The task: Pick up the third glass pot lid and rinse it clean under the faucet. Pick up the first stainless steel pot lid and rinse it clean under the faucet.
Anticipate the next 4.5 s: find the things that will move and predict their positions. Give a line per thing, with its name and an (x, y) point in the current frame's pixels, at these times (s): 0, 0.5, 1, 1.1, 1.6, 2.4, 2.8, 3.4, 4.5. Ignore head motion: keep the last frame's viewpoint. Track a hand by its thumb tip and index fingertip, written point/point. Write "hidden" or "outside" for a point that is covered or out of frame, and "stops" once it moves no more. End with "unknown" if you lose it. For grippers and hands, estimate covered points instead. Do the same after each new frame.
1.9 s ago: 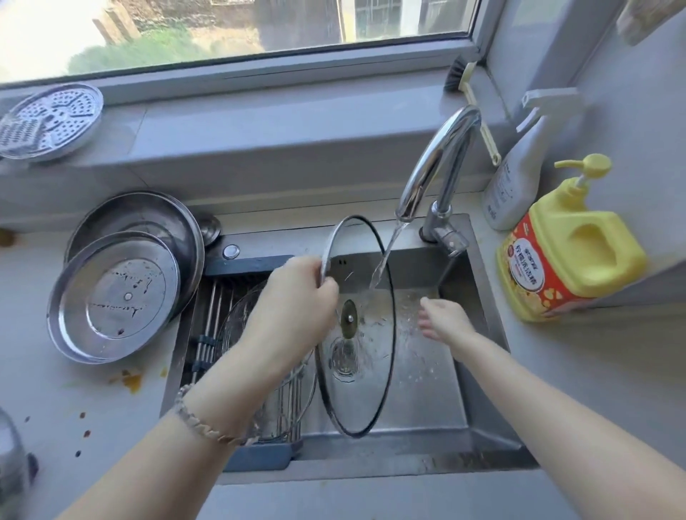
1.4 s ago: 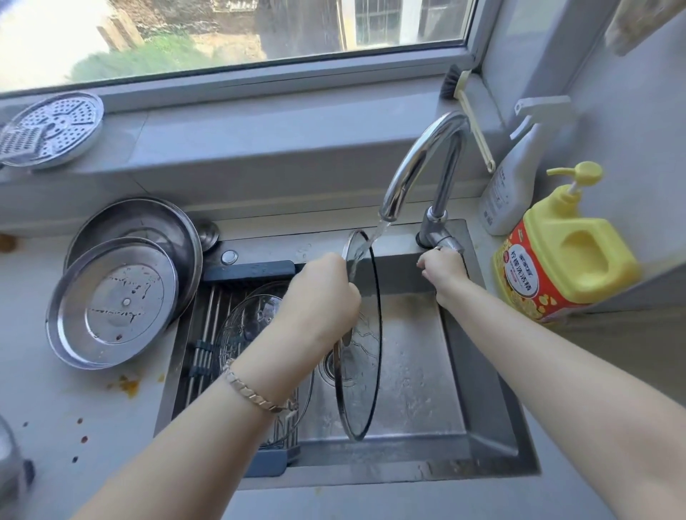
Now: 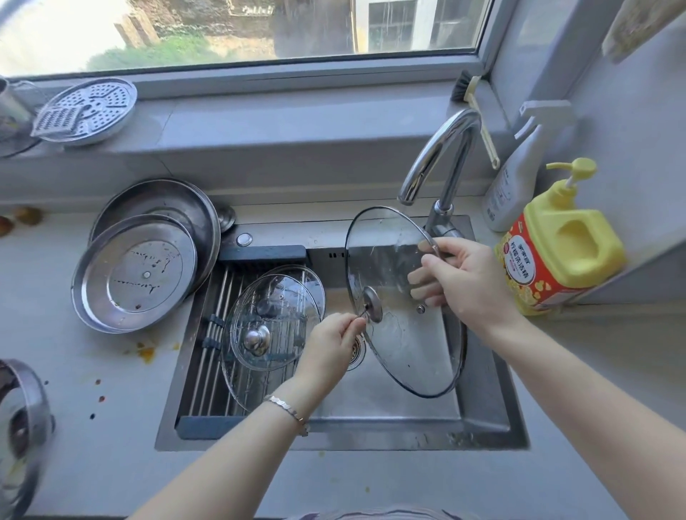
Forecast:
glass pot lid with metal rim: (405, 302) (412, 308) (325, 304) (302, 306) (270, 309) (264, 315) (269, 312) stops
domed steel lid with glass center and dark knob: (17, 434) (17, 434) (17, 434) (17, 434) (17, 434) (17, 434) (15, 444) (157, 327) (362, 288)
left hand: (358, 322)/(363, 334) (360, 313)/(362, 341) (271, 288)/(275, 317) (253, 288)/(257, 315) (223, 319)/(229, 322) (109, 384)/(91, 359) (35, 426)/(26, 411) (93, 440)/(133, 431) (285, 252)/(302, 272)
right hand: (425, 256)/(416, 255) (438, 248)/(427, 252) (370, 261)/(365, 262) (346, 270)/(340, 266) (302, 285)/(302, 280) (256, 320)/(256, 292) (186, 377)/(188, 368) (213, 290)/(210, 320) (443, 230)/(445, 254)

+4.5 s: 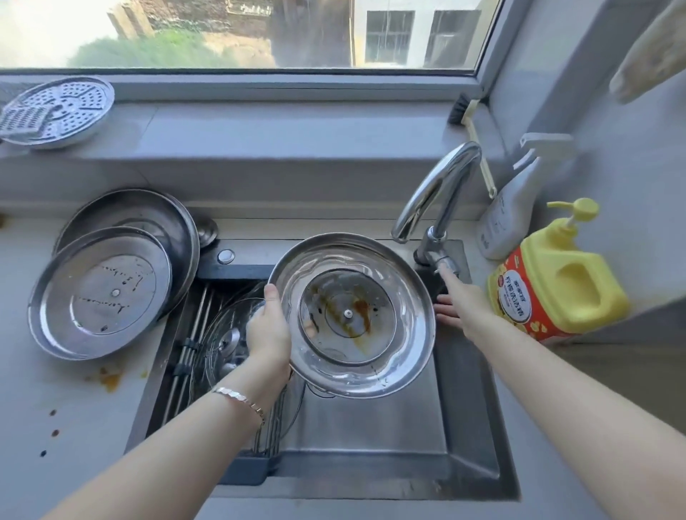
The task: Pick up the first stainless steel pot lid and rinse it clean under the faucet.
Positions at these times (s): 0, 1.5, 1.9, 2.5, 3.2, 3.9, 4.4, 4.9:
domed steel lid with glass center and dark knob: (349, 315) (371, 318) (373, 324) (380, 332) (400, 349) (378, 338) (350, 304) (391, 329)
left hand: (267, 282)/(285, 301) (288, 275)/(308, 296) (286, 283)/(307, 306) (292, 289)/(312, 311) (308, 302)/(330, 326) (287, 292)/(304, 329) (277, 274)/(274, 319) (299, 299)/(299, 343)
right hand: (437, 262)/(438, 284) (323, 351)/(320, 304) (342, 342)/(346, 292) (325, 350)/(333, 294) (343, 305)/(366, 275) (351, 301)/(365, 259) (354, 367)/(387, 331) (339, 290)/(368, 254)

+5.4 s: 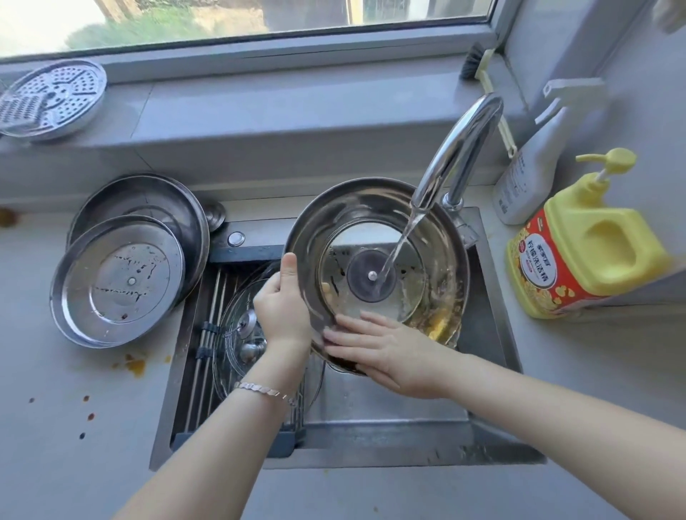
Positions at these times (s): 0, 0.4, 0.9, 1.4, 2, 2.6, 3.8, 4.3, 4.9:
domed steel lid with glass center and dark knob: (374, 276) (356, 273) (355, 260) (344, 279) (385, 336) (369, 325) (398, 352) (441, 341) (394, 312)
left hand: (287, 252)/(299, 301) (277, 249)/(275, 299) (278, 243)/(285, 296) (262, 226)/(256, 274) (370, 339)/(341, 336) (300, 347)/(316, 308) (351, 335)/(360, 338) (382, 286)/(362, 302) (356, 253)/(375, 291)
right hand: (352, 354)/(330, 341) (367, 370)/(360, 356) (329, 367)/(332, 348) (405, 341)/(395, 336) (431, 395)/(431, 405) (431, 378)/(424, 373) (398, 360)/(386, 361) (437, 329)/(427, 325) (376, 248)/(389, 217)

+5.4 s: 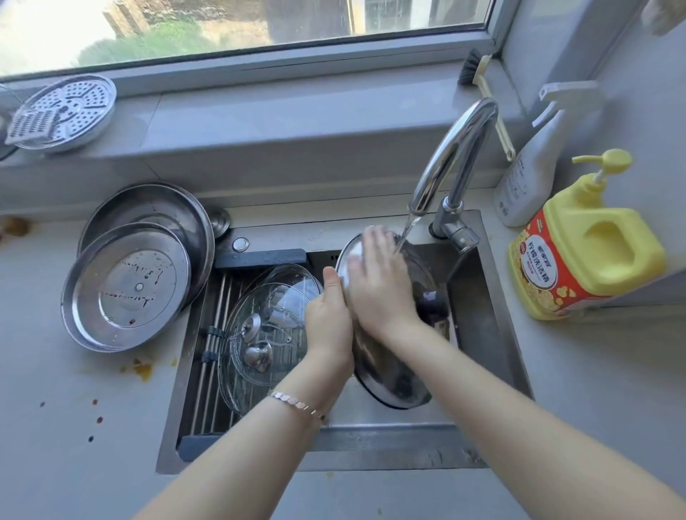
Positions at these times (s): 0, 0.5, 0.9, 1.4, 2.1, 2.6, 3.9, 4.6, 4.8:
domed steel lid with glass center and dark knob: (391, 319) (382, 320) (389, 309) (368, 299) (331, 275) (353, 290) (352, 299) (347, 290) (371, 314)
left hand: (331, 263)/(359, 300) (350, 267)/(345, 316) (351, 270)/(347, 326) (294, 259)/(329, 273) (253, 262)/(281, 270) (277, 261)/(316, 273) (279, 248)/(315, 275) (276, 237)/(313, 270) (337, 241)/(334, 282)
right hand: (356, 251)/(365, 225) (380, 236)/(380, 223) (403, 220)/(390, 243) (322, 265)/(345, 220) (360, 292)/(371, 264) (397, 278)/(403, 260) (380, 248)/(383, 257) (400, 237)/(386, 265) (419, 281)/(414, 307)

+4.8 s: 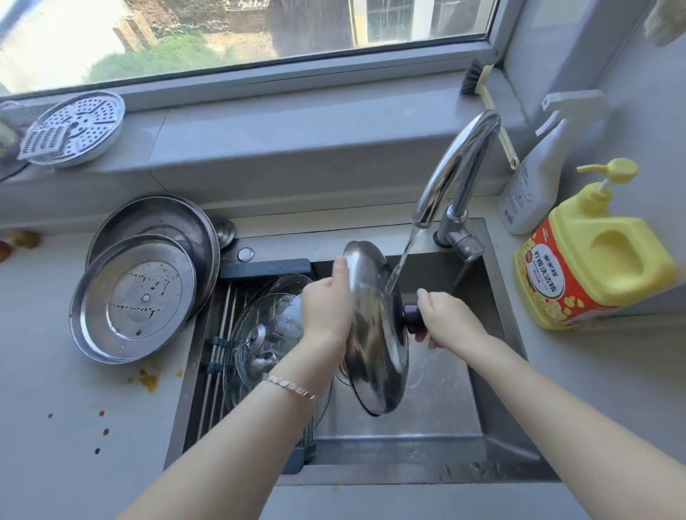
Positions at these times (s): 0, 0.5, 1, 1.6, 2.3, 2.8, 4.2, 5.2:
domed steel lid with glass center and dark knob: (376, 326) (409, 330) (407, 340) (387, 306) (400, 309) (377, 314) (340, 345) (264, 374)
left hand: (341, 253)/(338, 294) (380, 273)/(389, 314) (377, 322)/(373, 310) (322, 323)/(323, 319) (423, 354)/(410, 377) (293, 286)/(343, 295) (260, 390)/(267, 400) (149, 419)/(159, 412)
right hand: (424, 291)/(419, 318) (425, 256)/(419, 275) (460, 304)/(447, 305) (459, 321)/(440, 299) (434, 257)/(429, 266) (472, 272)/(467, 271) (364, 325)/(367, 338) (212, 376)/(233, 346)

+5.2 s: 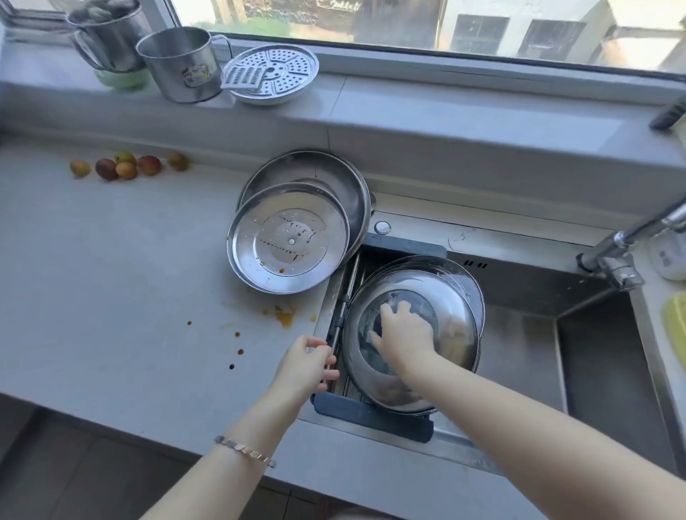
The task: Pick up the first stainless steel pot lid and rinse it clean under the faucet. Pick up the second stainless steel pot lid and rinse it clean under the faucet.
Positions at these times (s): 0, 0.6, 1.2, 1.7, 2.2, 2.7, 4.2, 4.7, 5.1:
flat shiny stainless steel lid: (288, 238) (288, 238) (390, 223) (546, 302) (562, 301) (572, 303) (589, 315) (610, 318) (590, 316)
chrome faucet lever: (592, 299) (592, 299) (592, 299) (592, 299) (601, 290) (609, 293) outside stops
left hand: (325, 347)/(329, 344) (299, 279)/(300, 285) (329, 262)/(338, 259) (476, 261)/(470, 274) (498, 249)/(502, 266) (505, 250)/(520, 276) (512, 256)/(515, 275) (519, 263)/(534, 278) (509, 265)/(501, 273)
right hand: (369, 327)/(387, 306) (408, 289)/(406, 287) (511, 254)/(493, 265) (662, 330)/(631, 346) (619, 260)/(610, 282) (634, 285)/(624, 291) (553, 312)/(532, 275) (538, 329)/(516, 287) (548, 329)/(522, 280)

